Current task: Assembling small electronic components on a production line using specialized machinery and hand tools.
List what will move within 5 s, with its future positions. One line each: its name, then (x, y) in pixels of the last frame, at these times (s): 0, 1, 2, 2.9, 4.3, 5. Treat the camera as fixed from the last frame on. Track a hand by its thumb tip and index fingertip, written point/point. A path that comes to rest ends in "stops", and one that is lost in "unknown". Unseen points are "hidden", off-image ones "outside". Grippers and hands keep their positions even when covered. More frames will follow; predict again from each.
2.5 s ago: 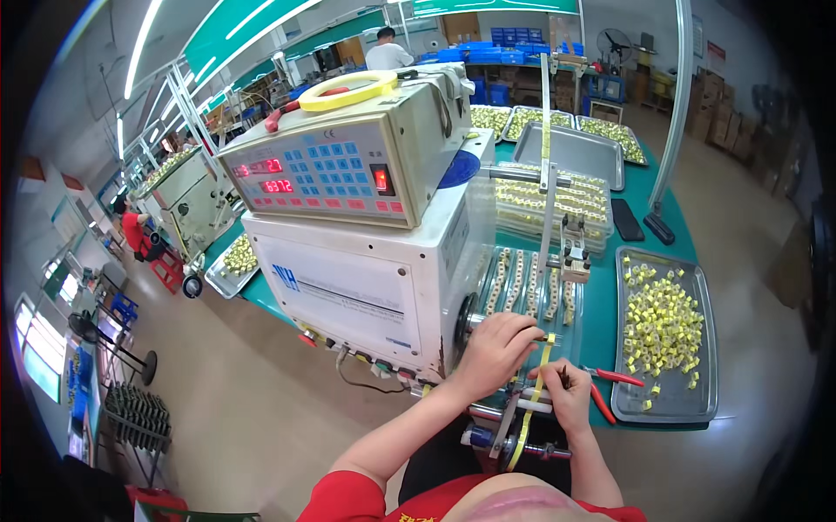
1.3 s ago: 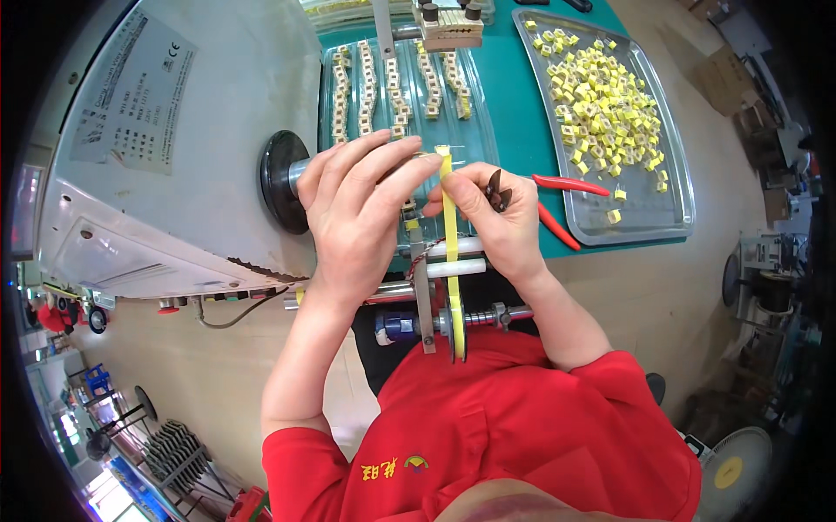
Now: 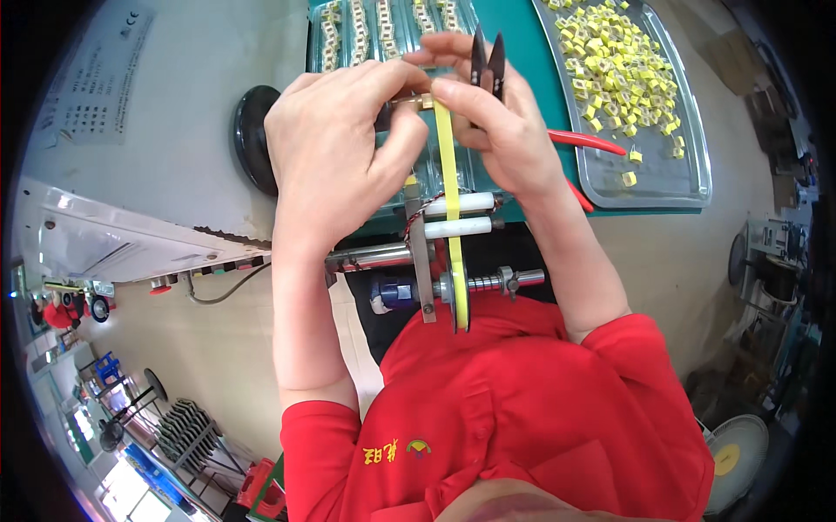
black thread snips: (486, 73) (505, 154) (500, 125) (639, 81) (543, 181) (551, 225)
small yellow bobbin with pins: (439, 100) (446, 100) (446, 100) (584, 67) hidden hidden
small yellow bobbin with pins: (470, 65) (470, 65) (470, 65) (470, 65) (461, 157) (482, 163)
yellow tape reel with loose strip: (457, 268) (461, 267) (462, 291) stops
brass-tipped winding spindle: (385, 115) (345, 119) (344, 126) (356, 123) (340, 118) (340, 118)
left hand: (416, 107)/(416, 90) (402, 107)/(396, 83) (430, 141)/(415, 90) (371, 117)/(403, 74) (446, 169)/(450, 134) (459, 179)/(466, 142)
right hand: (440, 81)/(426, 39) (450, 146)/(434, 169) (481, 142)/(498, 111) (580, 76)/(576, 54) (478, 190)/(493, 170) (498, 175)/(507, 174)

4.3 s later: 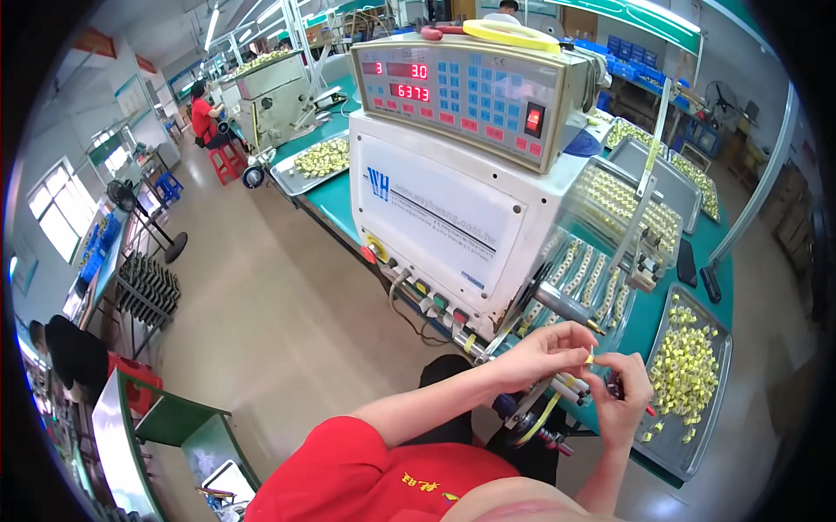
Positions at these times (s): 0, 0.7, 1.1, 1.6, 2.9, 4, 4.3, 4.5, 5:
black thread snips: (614, 385) (608, 402) (603, 400) (623, 406) (637, 398) (622, 396) (621, 396) (621, 394) (617, 386)
small yellow bobbin with pins: (589, 358) (596, 365) (591, 369) (596, 384) (593, 393) (589, 390) stops
left hand: (585, 355)/(593, 345) (585, 363)/(593, 354) (584, 367)/(586, 364) (591, 384)/(595, 373) (584, 392)/(588, 382) (576, 393)/(584, 376) stops
right hand: (585, 376)/(601, 367) (600, 371)/(608, 367) (605, 378)/(611, 372) (601, 394)/(609, 388) (601, 400)/(611, 384) (591, 400)/(603, 390) (589, 395)/(601, 389) (590, 397)/(602, 387) (589, 393)/(598, 367)

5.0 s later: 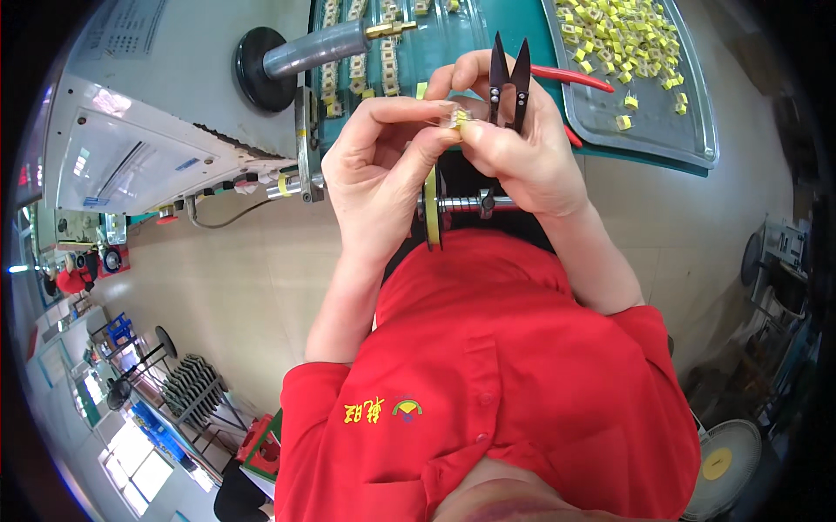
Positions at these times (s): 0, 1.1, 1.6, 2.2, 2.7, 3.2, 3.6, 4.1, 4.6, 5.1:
black thread snips: (508, 89) (536, 116) (545, 133) (512, 183) (506, 200) (522, 118) (513, 114) (500, 114) (510, 112) (492, 105)
small yellow bobbin with pins: (460, 120) (441, 126) (451, 113) (421, 119) (417, 132) (423, 147) (435, 157) (456, 160) (461, 156) (451, 146)
left hand: (448, 133)/(436, 110) (444, 150)/(437, 110) (433, 138)/(429, 95) (422, 128)/(433, 104) (427, 145)/(420, 121) (431, 156)/(430, 124) (439, 169)/(434, 135) (442, 166)/(437, 146) (455, 171)/(447, 136) (442, 153)/(437, 130)
right hand: (463, 131)/(452, 81) (484, 141)/(473, 111) (479, 109)/(480, 95) (461, 113)/(455, 96) (477, 138)/(446, 115) (465, 142)/(450, 120) (457, 164)/(457, 135) (468, 152)/(472, 124) (479, 176)/(488, 134) (455, 154)/(475, 129)

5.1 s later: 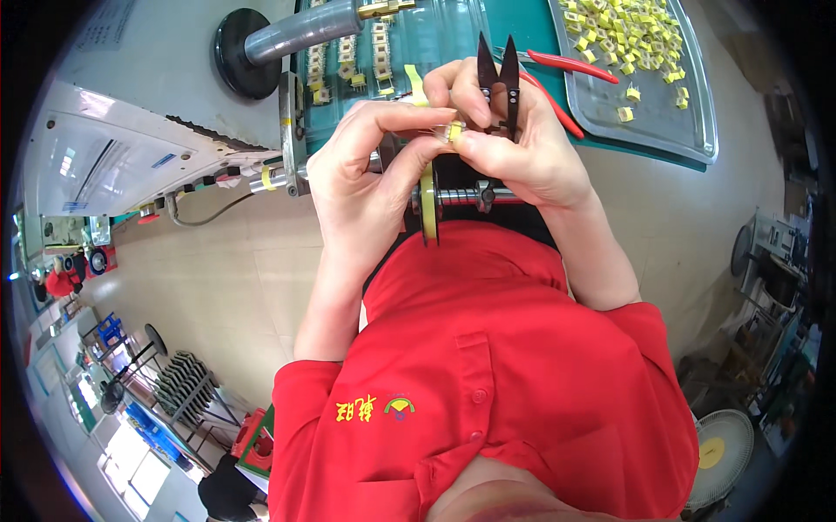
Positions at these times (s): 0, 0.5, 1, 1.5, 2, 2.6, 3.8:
black thread snips: (498, 89) (517, 100) (461, 180) (491, 8) (508, 20) (520, 33) (482, 46)
small yellow bobbin with pins: (455, 132) (449, 135) (423, 146) (417, 3) (425, 16) (414, 7) (414, 7)
yellow tape reel with loose strip: (428, 206) (428, 206) (428, 206) (428, 206) (428, 206) (428, 206) (431, 171)
brass-tipped winding spindle: (308, 29) (308, 29) (308, 29) (324, 29) (328, 38) (328, 28) (329, 31)
left hand: (440, 139)/(436, 114) (437, 141)/(379, 58) (427, 171)/(418, 65) (382, 7)/(364, 4) (386, 14)/(367, 9) (392, 19)/(379, 10) (390, 30)/(396, 2)
right hand: (457, 140)/(478, 114) (468, 155)/(460, 110) (457, 163)/(439, 129) (428, 28)/(424, 2) (436, 45)/(433, 20) (458, 45)/(458, 41) (440, 37)/(424, 76)

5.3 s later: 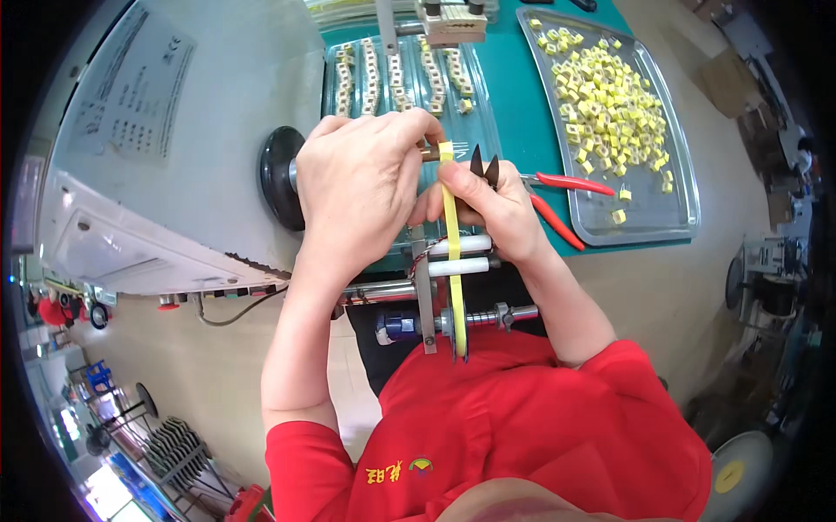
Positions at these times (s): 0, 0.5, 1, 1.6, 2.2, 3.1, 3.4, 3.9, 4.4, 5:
black thread snips: (483, 174) (498, 214) (489, 188) (494, 189) (549, 167) (494, 182) (483, 197) (485, 203) (496, 174) (528, 192)
brass-tipped winding spindle: (366, 164) (364, 162) (363, 164) (368, 161) (380, 158) (365, 156) (379, 154) (365, 162) (378, 142) (364, 162)
left hand: (407, 135)/(424, 135) (431, 164)/(436, 146) (412, 168)/(419, 160) (417, 163)/(436, 147) (450, 163)/(428, 146) (412, 131)/(419, 131) (410, 135)/(418, 118) (412, 164)/(414, 132) (425, 149)/(403, 131) (431, 177)/(419, 136)
right hand: (446, 165)/(433, 213) (472, 198)/(458, 229) (457, 177)/(445, 222) (457, 178)/(445, 224) (486, 165)/(485, 131) (442, 185)/(419, 182) (437, 194)/(416, 204) (441, 194)/(423, 215) (447, 175)/(429, 199) (488, 190)/(523, 162)

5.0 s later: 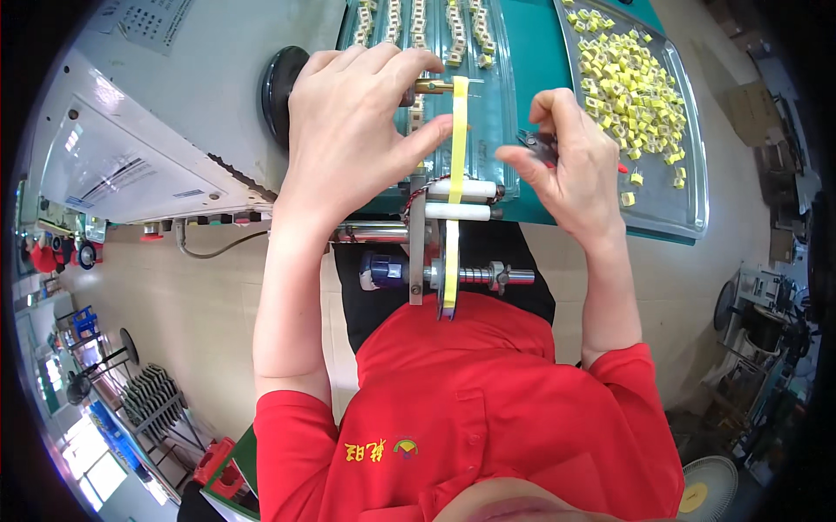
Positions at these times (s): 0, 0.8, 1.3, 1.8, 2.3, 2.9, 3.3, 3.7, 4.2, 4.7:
black thread snips: (539, 146) (494, 96) (524, 74) (654, 124) (488, 87) (523, 85) (538, 111) (573, 119) (535, 128) (548, 189)
small yellow bobbin with pins: (460, 86) (460, 86) (460, 86) (626, 116) hidden hidden hidden hidden hidden hidden
small yellow bobbin with pins: (485, 60) (485, 60) (485, 60) (485, 60) (484, 54) (492, 71) (498, 86) (506, 108) (461, 110) (474, 152)
brass-tipped winding spindle: (372, 91) (345, 99) (359, 92) (385, 88) (382, 76) (281, 165) (307, 121) (285, 124) stops
left hand: (440, 116)/(433, 73) (444, 115)/(441, 72) (417, 95)/(435, 60) (392, 98)/(424, 62) (394, 92)/(424, 60) (434, 93)/(437, 72) (448, 105)/(450, 64) (494, 145)/(489, 96) (459, 129)/(470, 98) (459, 156)/(471, 131)
right hand: (499, 136)/(537, 118) (486, 110)/(508, 98) (467, 96)/(475, 65) (614, 120)/(621, 109) (507, 96)/(501, 70) (510, 91)/(508, 67) (515, 101)/(514, 93) (510, 107)/(524, 95) (487, 115)/(483, 97) (501, 159)/(494, 145)

